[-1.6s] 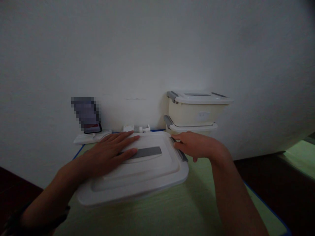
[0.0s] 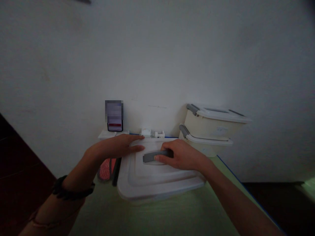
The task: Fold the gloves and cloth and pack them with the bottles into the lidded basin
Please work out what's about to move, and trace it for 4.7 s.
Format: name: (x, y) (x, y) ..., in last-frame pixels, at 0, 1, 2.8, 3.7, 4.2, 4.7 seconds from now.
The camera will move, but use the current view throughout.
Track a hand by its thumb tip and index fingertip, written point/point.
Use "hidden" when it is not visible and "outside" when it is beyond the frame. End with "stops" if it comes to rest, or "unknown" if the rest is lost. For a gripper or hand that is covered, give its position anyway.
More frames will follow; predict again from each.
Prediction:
white lid with gray handle: (157, 167) (154, 170) (232, 163) (239, 199) stops
cream plastic basin: (160, 197) (160, 197) (160, 197) (160, 197) (182, 171) (203, 168)
left hand: (143, 147)/(143, 138) (141, 148)/(141, 139) (137, 142)/(136, 141) (139, 144)/(138, 142) (159, 130)/(158, 128) (171, 149)/(169, 142)
right hand: (154, 160)/(166, 160) (140, 162)/(155, 163) (220, 149)/(225, 162) (204, 157)/(197, 161) (216, 152)/(205, 147) (224, 148)/(213, 151)

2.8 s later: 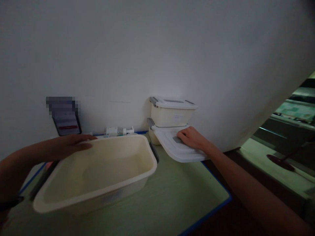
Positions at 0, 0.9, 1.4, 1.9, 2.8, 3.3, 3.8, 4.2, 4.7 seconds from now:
white lid with gray handle: (181, 144) (184, 171) stops
cream plastic basin: (101, 172) (101, 172) (139, 160) (162, 153) (151, 153) (156, 153) (161, 152) (159, 150) (159, 150)
pink cloth with gray trim: (49, 165) (49, 165) (49, 165) (49, 165) (49, 165) (49, 165) (49, 165) (49, 165) (69, 163)
left hand: (94, 143)/(96, 142) (97, 144)/(98, 143) (112, 125)/(114, 123) (131, 143)/(130, 136) (115, 145)/(119, 138) (115, 142)/(124, 141) unknown
right hand: (177, 134)/(181, 144) (165, 144)/(162, 149) (171, 137)/(164, 135) (180, 133)/(174, 137) (172, 138)/(169, 136) (174, 136)/(170, 136) (177, 136)/(173, 137) (164, 141)/(163, 138) (99, 195)/(92, 187)

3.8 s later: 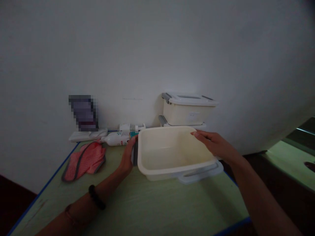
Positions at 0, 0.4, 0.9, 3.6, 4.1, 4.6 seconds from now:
pink cloth with gray trim: (85, 161) (85, 161) (88, 158) (115, 156) (106, 162) (105, 167)
right hand: (193, 136)/(187, 136) (179, 141)/(177, 137) (114, 190)/(108, 180) (118, 184)/(113, 161) (122, 173)/(120, 159) (120, 173)/(119, 166)

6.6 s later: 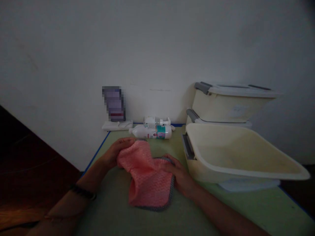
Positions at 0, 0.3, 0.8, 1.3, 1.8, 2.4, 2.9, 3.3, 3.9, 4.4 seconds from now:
pink cloth with gray trim: (147, 176) (148, 189) (149, 180) (142, 184) (144, 192) (137, 193) (133, 186) (131, 182) (132, 177) (138, 190)
left hand: (136, 144)/(136, 147) (145, 152)/(144, 153) (127, 145)/(126, 146) (137, 135)/(138, 138) (153, 161)/(150, 155) (135, 144)/(131, 142) (132, 142)/(133, 137) (136, 147)/(138, 147) (141, 178)/(144, 148) (147, 174)/(146, 150)
right hand: (160, 165)/(160, 159) (152, 177)/(154, 170) (171, 153)/(167, 158) (162, 163)/(156, 173) (154, 172)/(157, 174) (167, 156)/(166, 154) (160, 166)/(158, 152) (159, 173)/(153, 162) (162, 173)/(152, 164) (159, 174)/(160, 159)

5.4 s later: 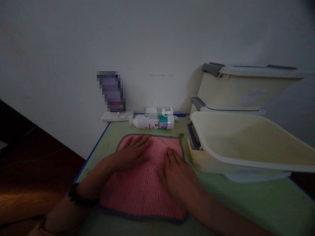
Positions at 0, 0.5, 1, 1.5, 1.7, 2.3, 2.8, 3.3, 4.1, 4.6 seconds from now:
pink cloth with gray trim: (145, 178) (144, 182) (142, 185) (144, 125) (131, 128) (143, 168) (142, 162) (140, 162) (143, 166) (145, 172)
left hand: (148, 155)/(151, 142) (137, 145)/(140, 137) (134, 144)/(134, 138) (111, 100)/(111, 97) (110, 132)/(113, 127) (148, 153)/(152, 153) (146, 162)/(149, 146) (146, 160)/(146, 144) (142, 149)/(144, 139) (140, 152)/(142, 143)
right hand: (159, 166)/(164, 152) (158, 158)/(159, 153) (161, 163)/(159, 159) (163, 113)/(160, 111) (155, 130)/(154, 131) (158, 177)/(158, 178) (154, 172)/(152, 169) (155, 172)/(152, 171) (151, 164)/(151, 147) (160, 179)/(153, 163)

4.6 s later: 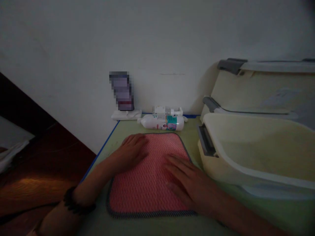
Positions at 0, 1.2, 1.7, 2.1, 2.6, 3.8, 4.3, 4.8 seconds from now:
pink cloth with gray trim: (152, 174) (158, 177) (158, 191) (161, 185) (153, 163) (163, 206) (164, 202) (167, 203)
left hand: (147, 153)/(149, 144) (156, 167)/(160, 166) (154, 165)/(153, 162) (141, 170)/(135, 164) (133, 132)/(133, 125) (159, 164)/(156, 160) (154, 154)/(150, 149) (156, 161)/(154, 162)
right hand: (167, 183)/(160, 165) (169, 169)/(166, 167) (168, 177)/(171, 174) (178, 165)/(185, 167) (179, 165)/(172, 162) (172, 167)/(170, 155) (174, 165)/(173, 166) (180, 159)/(175, 162)

